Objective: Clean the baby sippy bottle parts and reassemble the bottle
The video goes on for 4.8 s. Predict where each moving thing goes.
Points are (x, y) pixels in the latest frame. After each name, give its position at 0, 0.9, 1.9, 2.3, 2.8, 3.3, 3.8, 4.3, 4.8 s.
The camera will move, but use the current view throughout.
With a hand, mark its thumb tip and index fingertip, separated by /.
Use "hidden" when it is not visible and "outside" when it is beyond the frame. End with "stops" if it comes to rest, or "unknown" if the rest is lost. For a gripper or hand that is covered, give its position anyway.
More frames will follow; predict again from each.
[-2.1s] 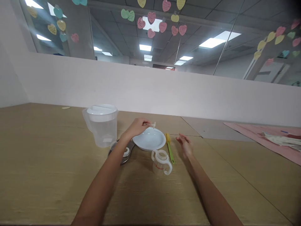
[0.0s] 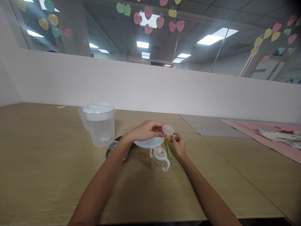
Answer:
clear sippy bottle with white handles: (159, 159) (159, 161) (149, 154) (149, 154) (149, 154) (149, 154) (151, 150) (150, 153) (150, 155)
clear silicone nipple: (168, 130) (172, 138) (171, 139) hidden hidden hidden (162, 137) (152, 142) (152, 142)
white screw collar ring: (124, 150) (124, 150) (123, 150) (144, 123) (161, 131) (180, 139) (159, 141) (152, 147) (151, 148)
left hand: (168, 137)/(170, 135) (164, 164)/(173, 158) (130, 145)/(128, 141) (140, 121)/(145, 117) (176, 146)/(185, 148) (179, 146)/(187, 148) (154, 154)/(151, 138) (151, 154)/(147, 144) (152, 153)/(150, 148)

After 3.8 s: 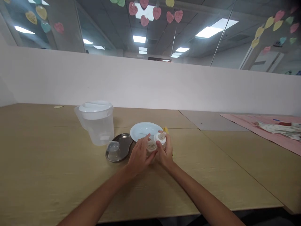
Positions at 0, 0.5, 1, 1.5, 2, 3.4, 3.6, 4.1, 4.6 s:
clear silicone nipple: (162, 134) (152, 140) stops
white screw collar ring: (160, 139) (152, 144) stops
left hand: (155, 151)/(151, 135) (152, 151)/(147, 141) (152, 151)/(150, 145) (153, 151)/(151, 146) (153, 151)/(148, 139) (155, 152)/(147, 134) (156, 153)/(150, 137) stops
right hand: (157, 142)/(159, 134) (153, 146)/(154, 140) (158, 144)/(151, 139) (159, 144)/(154, 140) (158, 149)/(156, 148) (158, 147)/(156, 140) (158, 145)/(157, 137) (154, 147)/(152, 138) (150, 147)/(153, 142)

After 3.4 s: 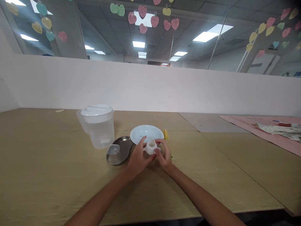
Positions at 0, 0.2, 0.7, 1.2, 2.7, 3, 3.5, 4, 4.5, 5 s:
clear dome bottle cap: (113, 152) (113, 152) (113, 152) (113, 152) (123, 141) (127, 139) (138, 136) (148, 139) (151, 142) (152, 142)
left hand: (155, 154)/(147, 137) (155, 155)/(150, 139) (156, 154)/(151, 139) (154, 155)/(150, 140) (118, 132)/(121, 137) (128, 134)/(125, 134) (140, 138)/(138, 130) (148, 146)/(147, 133) (151, 147)/(149, 133) (149, 148)/(149, 134)
right hand: (157, 149)/(156, 142) (158, 147)/(156, 139) (153, 149)/(151, 140) (149, 149)/(153, 144) stops

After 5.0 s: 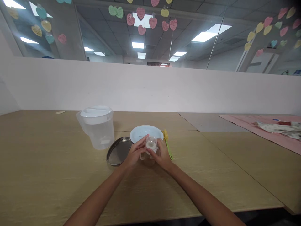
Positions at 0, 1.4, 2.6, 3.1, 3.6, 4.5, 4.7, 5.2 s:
clear dome bottle cap: (151, 143) (151, 143) (151, 143) (152, 142) (153, 145) (161, 144) (161, 136) (157, 137)
left hand: (149, 148)/(148, 134) (148, 149)/(148, 136) (149, 149)/(148, 137) (149, 154)/(147, 137) (156, 159)/(153, 143) stops
right hand: (149, 150)/(151, 143) (149, 150)/(149, 144) (150, 151)/(151, 147) (155, 149)/(157, 136) (153, 149)/(153, 142) (158, 148)/(165, 135) (159, 143)/(166, 132) (158, 142)/(160, 132)

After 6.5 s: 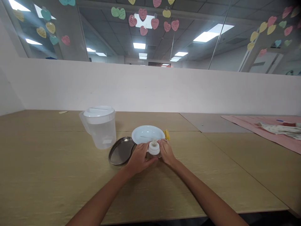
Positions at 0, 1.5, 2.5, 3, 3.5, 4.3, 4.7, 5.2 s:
clear silicone nipple: (154, 143) (156, 144) (154, 147) (155, 145) (162, 136) (174, 131) (168, 132) (161, 137)
white screw collar ring: (154, 148) (155, 149) (154, 149) (155, 148) (161, 138) (173, 131) (166, 133) (161, 138)
right hand: (159, 141)/(156, 149) (164, 141)/(161, 136) (164, 145)/(160, 137) (152, 150)/(153, 142) (160, 139)/(161, 133) (177, 129)/(170, 130) (169, 132)/(166, 131) (160, 138)/(159, 135)

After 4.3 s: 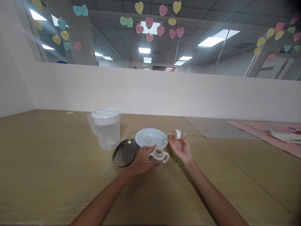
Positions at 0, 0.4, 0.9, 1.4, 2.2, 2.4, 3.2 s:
clear silicone nipple: (179, 134) (172, 136) (165, 140) (167, 150) (162, 154) (159, 153) (136, 136)
white screw collar ring: (177, 134) (170, 137) (164, 142) (169, 150) (165, 154) (163, 153) (170, 148)
left hand: (162, 164)/(157, 145) (162, 164)/(158, 145) (162, 164)/(160, 146) (161, 163)/(160, 147) (157, 159)/(161, 153) (157, 160)/(160, 149) (139, 140)/(136, 134)
right hand: (181, 133)/(174, 133) (173, 135)/(170, 135) (164, 141)/(163, 138) (163, 151)/(166, 146) (159, 158)/(162, 151) (159, 158)/(159, 151) (162, 152)/(171, 143)

